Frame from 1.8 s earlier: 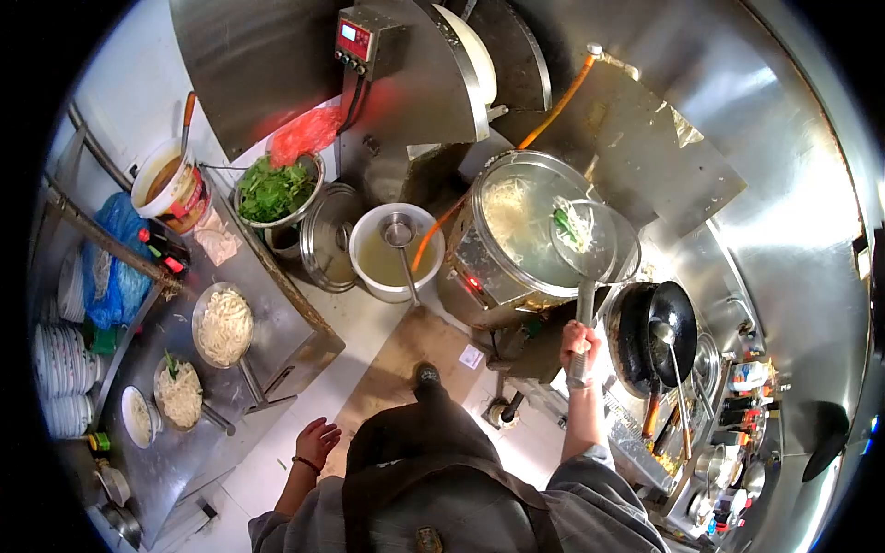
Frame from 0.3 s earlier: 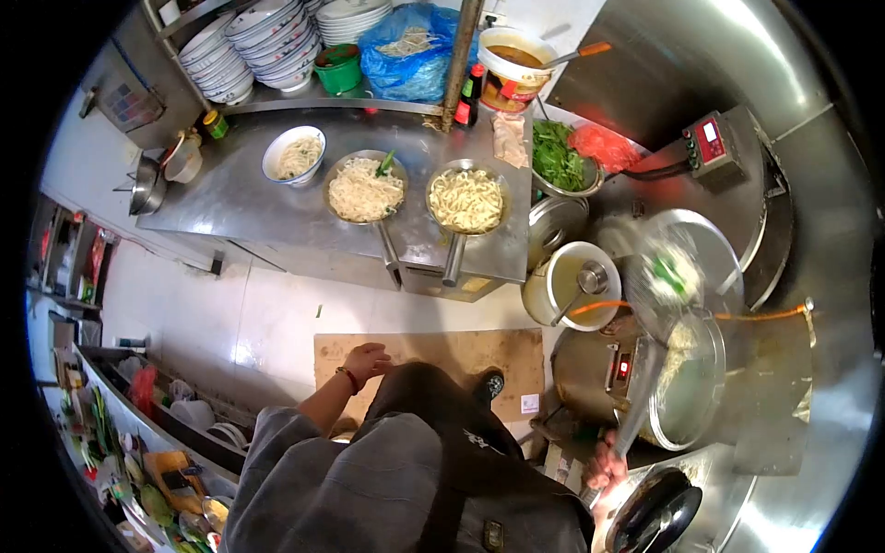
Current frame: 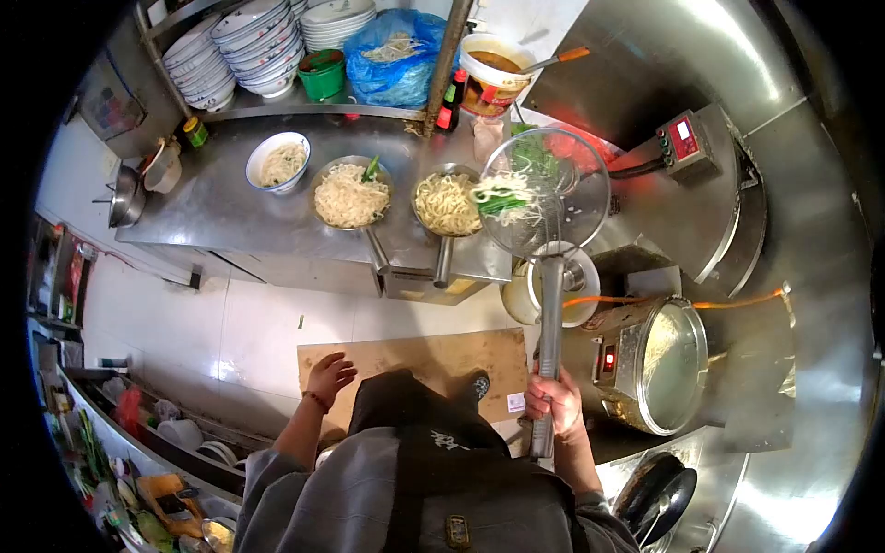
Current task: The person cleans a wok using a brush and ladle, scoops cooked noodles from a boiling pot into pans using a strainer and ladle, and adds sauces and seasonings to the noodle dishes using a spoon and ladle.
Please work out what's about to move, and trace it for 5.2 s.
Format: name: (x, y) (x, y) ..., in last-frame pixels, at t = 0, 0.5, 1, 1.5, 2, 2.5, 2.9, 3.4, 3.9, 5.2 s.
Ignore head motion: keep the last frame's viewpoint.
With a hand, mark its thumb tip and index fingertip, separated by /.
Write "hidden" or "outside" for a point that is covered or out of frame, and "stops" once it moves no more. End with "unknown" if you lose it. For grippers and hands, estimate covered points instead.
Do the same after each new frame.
long-handled mesh strainer: (548, 198) (537, 185) (507, 108) (426, 120) (589, 249) (565, 274) (547, 279) (547, 279) hidden hidden
steel pan of noodles with a green sprig: (351, 195) (351, 195) (351, 195) (351, 195) (351, 195) (351, 195) (351, 195) (349, 199) (264, 247) (78, 426)
steel pan of noodles: (448, 202) (448, 202) (448, 202) (448, 202) (448, 202) (448, 202) (448, 202) (451, 203) (416, 199) hidden
bunch of blanched greens and bean sprouts: (506, 199) (477, 196) (455, 209) (455, 209) (455, 209) (455, 209) (455, 209) (455, 213) (425, 207) hidden
left hand: (341, 361)/(344, 355) (315, 395)/(317, 390) (315, 382)/(319, 378) (312, 396)/(314, 392) (385, 239)/(385, 226) (406, 171)/(405, 163) (339, 174)/(340, 168) (374, 253)/(367, 253) (254, 337)/(258, 332) (63, 395)/(66, 401)
right hand: (544, 376)/(542, 369) (536, 358)/(533, 350) (535, 367)/(527, 346) (460, 338)/(461, 323) (581, 315)/(583, 318) (568, 312)/(565, 315) (575, 304)/(579, 299) (433, 253)/(430, 259) (380, 277)/(388, 278) (61, 387)/(62, 383)

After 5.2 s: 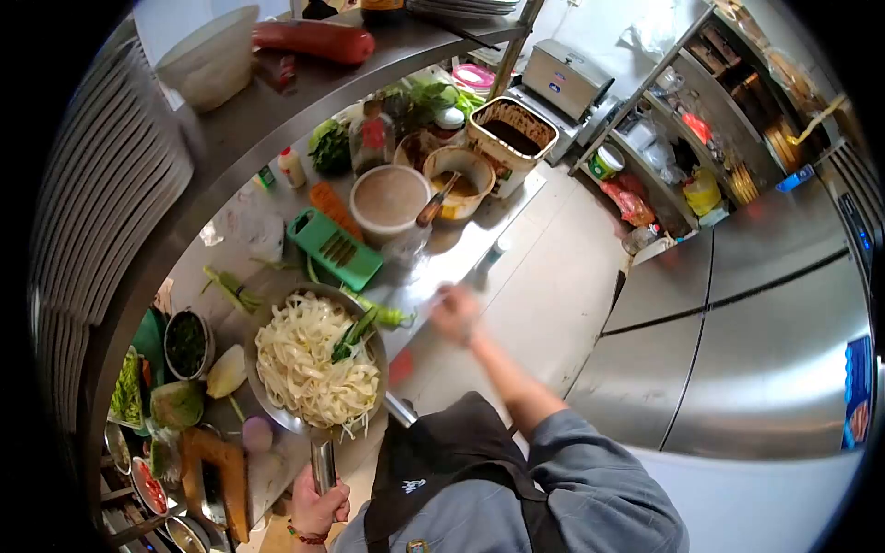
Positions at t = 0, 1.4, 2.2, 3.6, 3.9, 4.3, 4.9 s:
steel pan of noodles with a green sprig: (317, 359) (514, 146) (493, 182) (341, 472) (336, 439) (363, 323) (356, 336)
small long-handled sauce ladle: hidden (553, 90) (543, 149) (326, 377) (327, 366) (559, 168) hidden
left hand: (345, 490)/(333, 479) (541, 215)/(529, 212) (553, 240)/(540, 238) (430, 532)/(421, 533) (422, 503)/(412, 506) (440, 415)/(428, 414) (470, 373)/(452, 377)
right hand: (427, 304)/(440, 293) (651, 121)/(642, 111) (566, 133)/(561, 132) (434, 355)/(407, 361) (446, 315)/(435, 310) (615, 180)/(603, 176) (512, 157)/(500, 158)

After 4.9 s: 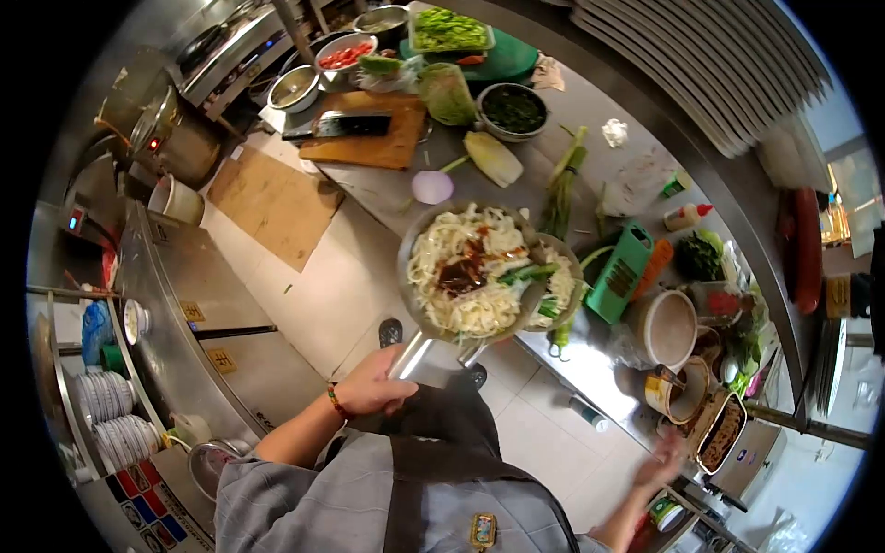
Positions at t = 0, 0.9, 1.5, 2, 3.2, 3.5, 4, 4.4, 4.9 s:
steel pan of noodles with a green sprig: (473, 271) (451, 251) (461, 243) (461, 217) (515, 180) (533, 166) (578, 170) (584, 190) (561, 175)
steel pan of noodles: (553, 283) (570, 251) (615, 228) stops
bunch of blanched greens and bean sprouts: (549, 306) (576, 266) (607, 249) hidden hidden hidden hidden hidden hidden
left hand: (418, 394)/(417, 374) (452, 331)/(446, 326) (475, 325)/(466, 319) (459, 306)/(453, 297) (503, 279)/(495, 270) (520, 263)/(512, 255) (538, 253)/(537, 244) (527, 269)/(524, 260) (538, 269)/(531, 264)
right hand: (675, 444)/(674, 430) (550, 308)/(552, 304) (532, 222)/(535, 197) (508, 195)/(510, 186) (591, 99)/(589, 88) (609, 88)/(608, 80) (634, 193)/(637, 177) (855, 286)/(867, 278) unknown

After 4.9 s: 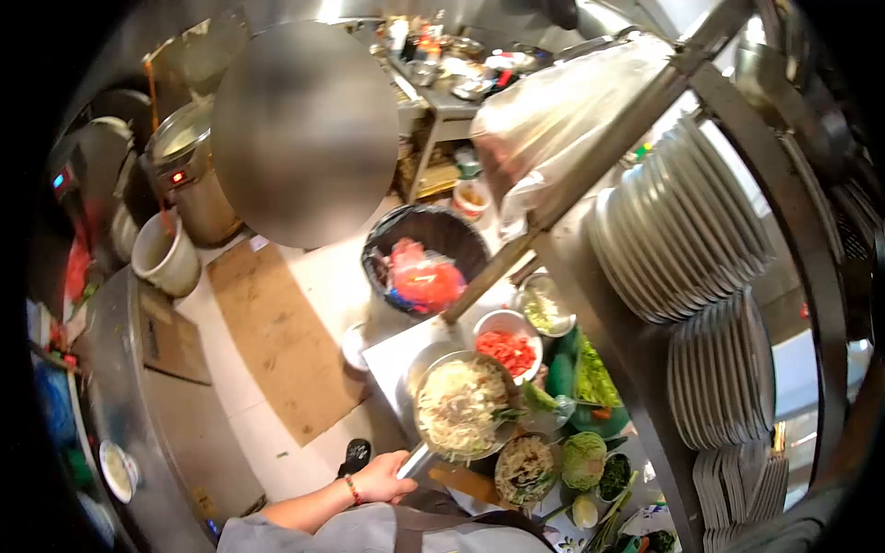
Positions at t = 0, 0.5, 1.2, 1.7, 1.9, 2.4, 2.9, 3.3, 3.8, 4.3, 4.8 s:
steel pan of noodles with a green sprig: (465, 405) (479, 404) (510, 462) (433, 447) (375, 444) (168, 431) (129, 411) (112, 397) stops
steel pan of noodles: (527, 469) (527, 469) (527, 469) (527, 469) (525, 482) (301, 428) (120, 311) (110, 323) stops
green tub of chili powder: hidden hidden hidden hidden hidden hidden hidden hidden (69, 413) (80, 398) (79, 399)
chili-coated spoon: hidden hidden hidden hidden hidden hidden hidden hidden hidden (53, 364) (50, 342)
bunch of blanched greens and bean sprouts: hidden hidden hidden hidden hidden hidden (132, 309) (113, 314) (90, 306) stops
left hand: (417, 486)/(411, 479) (424, 479)/(420, 471) (434, 515)/(430, 505) (384, 522)/(386, 511) (362, 544)/(360, 524) (201, 491)/(197, 491) (149, 417)/(151, 423) unknown
right hand: (824, 309)/(827, 305) (822, 370)/(825, 365) (548, 442)/(556, 443) (545, 517)/(550, 518) (522, 546)/(528, 546) (391, 494)/(398, 489) (156, 343)/(160, 341) (131, 326)/(140, 323) unknown

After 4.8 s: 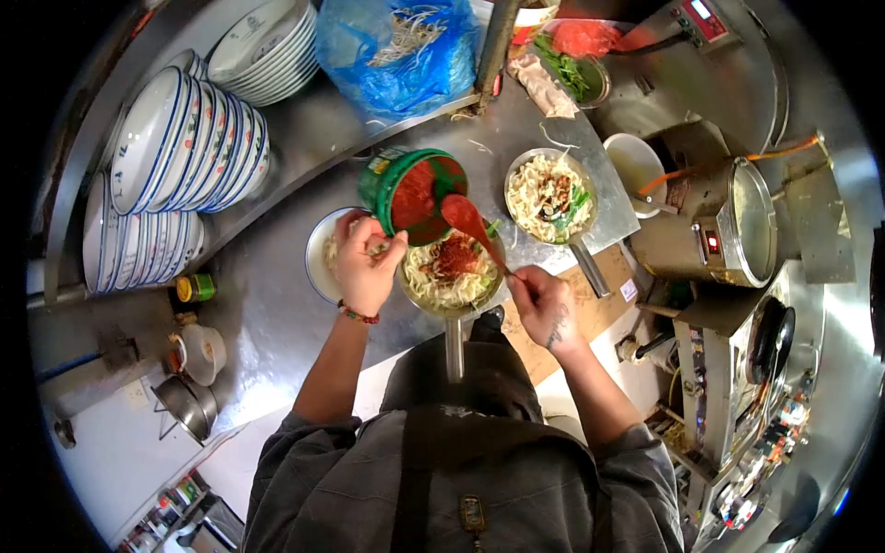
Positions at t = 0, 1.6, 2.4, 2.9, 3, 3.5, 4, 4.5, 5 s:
long-handled mesh strainer: (649, 199) (649, 199) (649, 199) (649, 199) (649, 199) (649, 199) (649, 199) (655, 196) (631, 187)
green tub of chili powder: (413, 194) (324, 122) (324, 122) (324, 122) (324, 122) (324, 122) (324, 122) hidden hidden
chili-coated spoon: (470, 224) (304, 82) hidden hidden hidden hidden hidden hidden hidden
left hand: (402, 236)/(382, 238) (191, 166)/(145, 162) unknown
right hand: (515, 282)/(515, 282) (549, 385)/(557, 365) unknown

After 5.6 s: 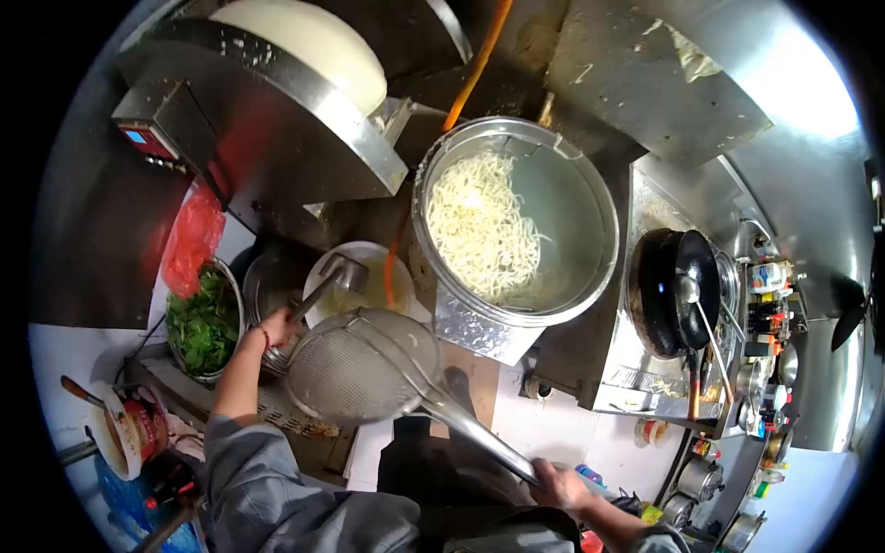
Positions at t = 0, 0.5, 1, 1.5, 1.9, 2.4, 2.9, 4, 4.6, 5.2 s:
long-handled mesh strainer: (366, 366) (552, 219) (529, 241) (500, 218) (517, 213) (572, 219) (577, 244) (590, 265) (543, 345) outside
large steel ladle: (346, 274) (351, 291) (334, 309) (361, 298) (449, 246) (508, 121) (490, 153) (610, 228) (459, 532) hidden
batch of boiled noodles: (481, 225) (481, 225) (481, 225) (482, 209) (503, 203) (560, 189) (566, 230) (575, 253) (541, 289) (172, 547)
left hand: (295, 325)/(295, 318) (324, 384)/(325, 389) (341, 440)/(343, 435) (349, 470)/(356, 460) (382, 464)/(399, 451) (414, 382)/(435, 350) (443, 351)/(427, 350) (495, 383)/(492, 361) (442, 544)/(409, 534) outside
right hand: (532, 490)/(536, 470) (532, 339)/(533, 349) (539, 348)/(546, 354) (532, 333)/(533, 338) (542, 333)/(548, 341) (571, 405)/(570, 401) (615, 427)/(611, 426) (614, 458)/(602, 454) (603, 465)/(589, 462) outside

